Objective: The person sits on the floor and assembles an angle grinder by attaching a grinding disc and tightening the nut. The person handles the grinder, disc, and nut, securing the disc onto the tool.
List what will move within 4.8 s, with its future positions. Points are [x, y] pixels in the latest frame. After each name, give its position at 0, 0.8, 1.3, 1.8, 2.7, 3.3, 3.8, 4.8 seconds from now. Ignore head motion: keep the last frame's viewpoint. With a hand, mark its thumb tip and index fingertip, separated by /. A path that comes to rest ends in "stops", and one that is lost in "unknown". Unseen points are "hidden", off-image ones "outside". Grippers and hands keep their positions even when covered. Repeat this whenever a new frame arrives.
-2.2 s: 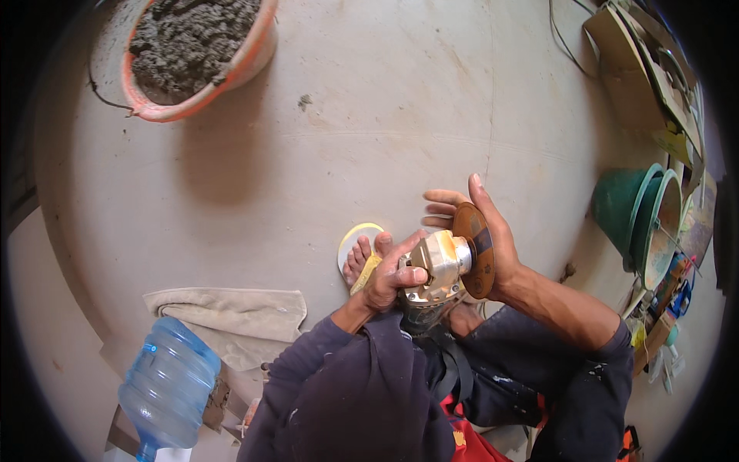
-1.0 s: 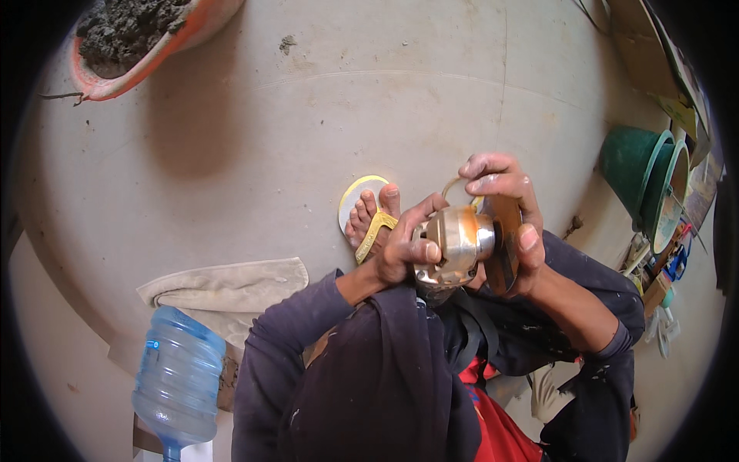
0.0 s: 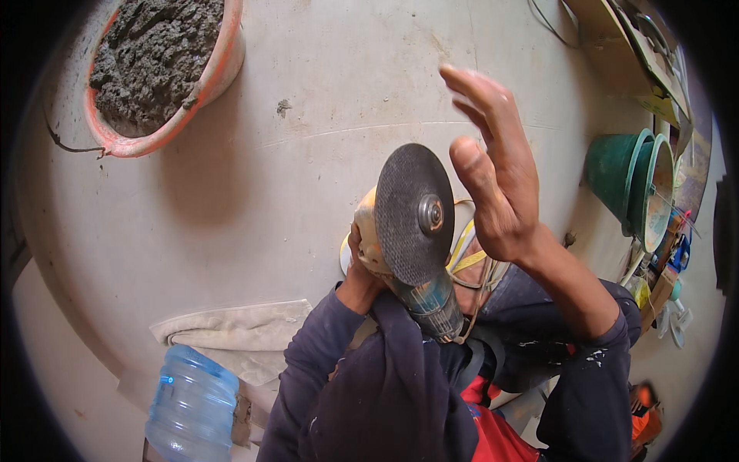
teal angle grinder: [418, 289] [441, 253] [440, 247] [440, 246] [435, 250] [444, 242] [455, 250] [462, 258]
black grinding disc: [415, 215] [472, 204] [475, 197] [473, 190] [453, 176] [450, 156] [464, 161] [481, 180]
round metal lock nut: [431, 214] [463, 200] [497, 186] [487, 184] [471, 169] [473, 152] [494, 163] [558, 171]
left hand: [354, 214]/[402, 198] [400, 204]/[459, 194] [391, 201]/[458, 186] [381, 199]/[446, 177] [364, 175]/[425, 155] [373, 163]/[435, 143] [378, 166]/[457, 148] [383, 184]/[458, 163]
right hand: [473, 150]/[450, 69] [561, 140]/[473, 63] [500, 210]/[506, 129] [483, 209]/[480, 158] [490, 196]/[482, 143] [491, 169]/[471, 121] [521, 182]/[524, 138] [569, 199]/[567, 152]

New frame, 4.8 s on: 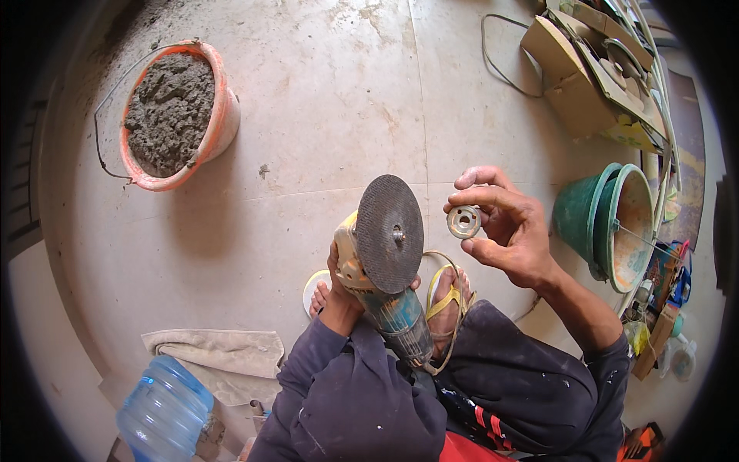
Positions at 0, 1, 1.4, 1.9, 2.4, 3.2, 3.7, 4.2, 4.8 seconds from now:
teal angle grinder: [389, 303] [387, 312] [378, 302] [374, 305] [377, 304] [377, 304] [378, 303] [377, 289] [358, 279]
black grinding disc: [389, 233] [383, 244] [434, 235] [464, 179] stops
left hand: [324, 237]/[388, 221] [335, 243]/[381, 231] [376, 259]/[390, 238] [341, 257]/[378, 249] [347, 249]/[386, 257] [354, 257]/[377, 278] [345, 252]/[386, 251] [336, 238]/[377, 228] [306, 247]/[351, 226]
right hand: [467, 244]/[453, 201] [421, 223]/[406, 205] [471, 211]/[456, 199] [483, 177]/[484, 171] [406, 248]/[376, 238] [392, 267]/[368, 245] [393, 272]/[367, 237] [397, 351]/[391, 293] [474, 191]/[496, 177]

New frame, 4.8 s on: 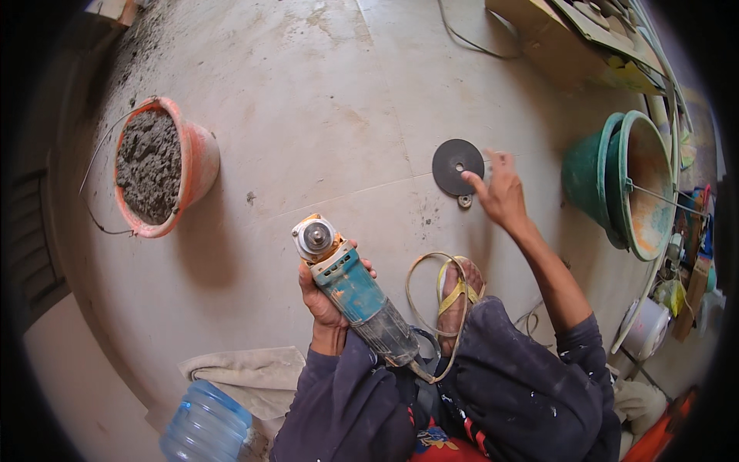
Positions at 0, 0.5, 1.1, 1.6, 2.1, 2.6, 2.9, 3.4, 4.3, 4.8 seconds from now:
teal angle grinder: [350, 289] [357, 290] [371, 309] [369, 311] [371, 312] [369, 311] [367, 308] [370, 305] [375, 303] [377, 303]
black grinding disc: [458, 167] [459, 163] [334, 250] [329, 253] [331, 254] [344, 246] [334, 248] stops
left hand: [293, 266]/[336, 237] [304, 268]/[350, 237] [313, 268]/[352, 240] [313, 270]/[362, 244] [313, 270]/[364, 244] [308, 270]/[366, 246] [293, 284]/[364, 248] [303, 270]/[371, 246] [310, 265]/[370, 234] [306, 265]/[371, 230]
right hand: [465, 175]/[487, 155] [478, 162]/[483, 153] [379, 225]/[367, 203] [372, 229]/[362, 209] [373, 232]/[367, 216] [403, 206]/[394, 196] [482, 192]/[486, 173] [425, 212]/[418, 201] [359, 242]/[355, 225] [361, 240]/[357, 223]

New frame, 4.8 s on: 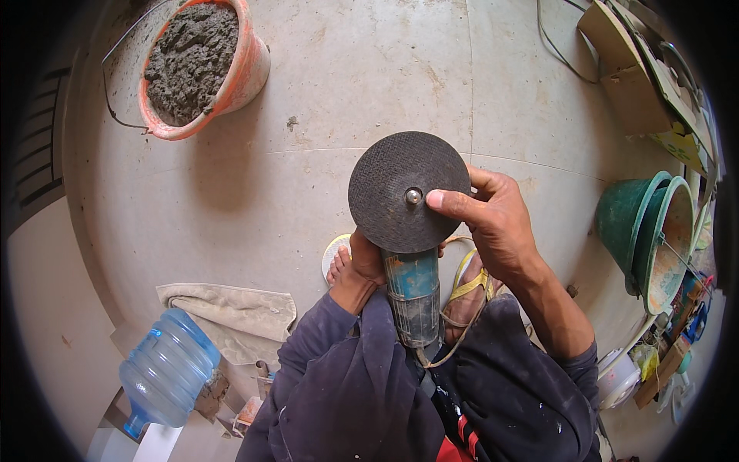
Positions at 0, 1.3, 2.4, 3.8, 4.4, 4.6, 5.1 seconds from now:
teal angle grinder: [412, 271] [394, 272] [407, 275] [407, 274] [409, 274] [410, 275] [408, 282]
black grinding disc: [410, 193] [368, 195] [406, 199] [420, 204] [424, 202] [426, 202] [398, 206]
round metal lock nut: [513, 193] [513, 193] [445, 216] [427, 209] [429, 209] [432, 209] hidden
left hand: [348, 209]/[423, 192] [313, 224]/[404, 207] [357, 212]/[392, 193] [355, 199]/[412, 185] [359, 197]/[412, 182] [360, 198]/[414, 185] [393, 229]/[413, 210]
right hand: [434, 197]/[424, 179] [524, 185]/[530, 169] [436, 235]/[445, 188] [420, 232]/[443, 190] [439, 231]/[434, 192] [434, 234]/[437, 194] [501, 194]/[489, 186]

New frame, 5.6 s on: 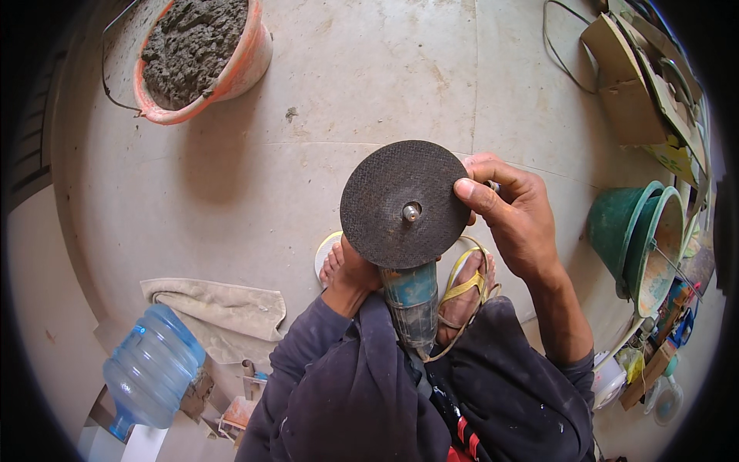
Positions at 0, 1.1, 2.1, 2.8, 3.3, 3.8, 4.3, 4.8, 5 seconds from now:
black grinding disc: [405, 204] [404, 203] [408, 200] [408, 198] [410, 197] stops
round metal lock nut: hidden hidden [503, 201] [411, 211] [415, 210] [410, 213] [420, 209] stops
left hand: [377, 208]/[416, 202] [417, 244]/[416, 209] [376, 213]/[411, 204] [367, 198]/[410, 187] [369, 197]/[412, 186] [354, 193]/[411, 183] stops
right hand: [458, 187]/[451, 188] [459, 182]/[450, 187] [486, 223]/[486, 189] [419, 236]/[413, 205] [429, 234]/[410, 193] [431, 226]/[411, 201] [432, 224]/[420, 193] [439, 232]/[434, 191] [435, 231]/[417, 192]

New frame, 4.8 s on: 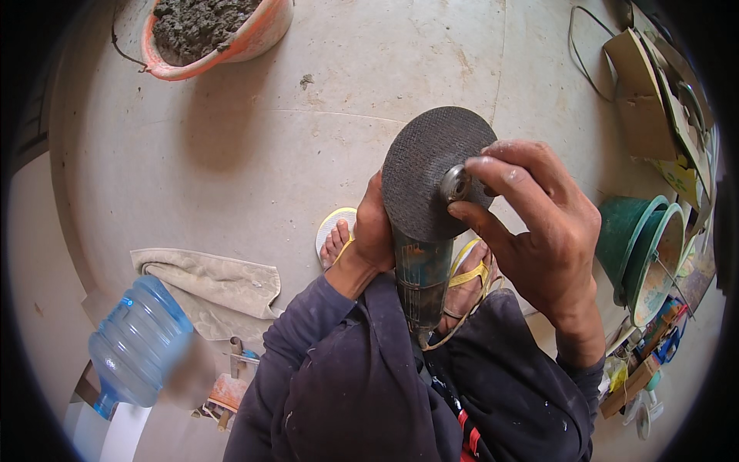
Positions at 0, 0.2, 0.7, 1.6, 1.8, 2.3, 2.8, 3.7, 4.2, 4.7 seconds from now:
black grinding disc: [438, 174] [436, 174] [441, 174] [443, 176] [446, 179] [444, 177] [447, 180] [452, 180] [468, 199] [465, 226]
round metal lock nut: [456, 184] [453, 188] [457, 186] [457, 185] [462, 191] [465, 186] [465, 192] [470, 191] [479, 208] [473, 238]
left hand: [379, 169]/[436, 161] [377, 167]/[434, 159] [380, 162]/[438, 155] [375, 165]/[437, 159] [381, 165]/[441, 159] [375, 165]/[436, 158] [383, 166]/[441, 160] [378, 167]/[442, 162] [394, 175]/[444, 171] [390, 204]/[438, 199]
right hand: [467, 214]/[472, 169] [464, 213]/[455, 167] [467, 205]/[465, 167] [470, 211]/[485, 170] [475, 211]/[480, 163] [468, 215]/[480, 179] [471, 220]/[473, 180] [472, 214]/[479, 173] [476, 231]/[489, 190] [471, 261]/[484, 222]

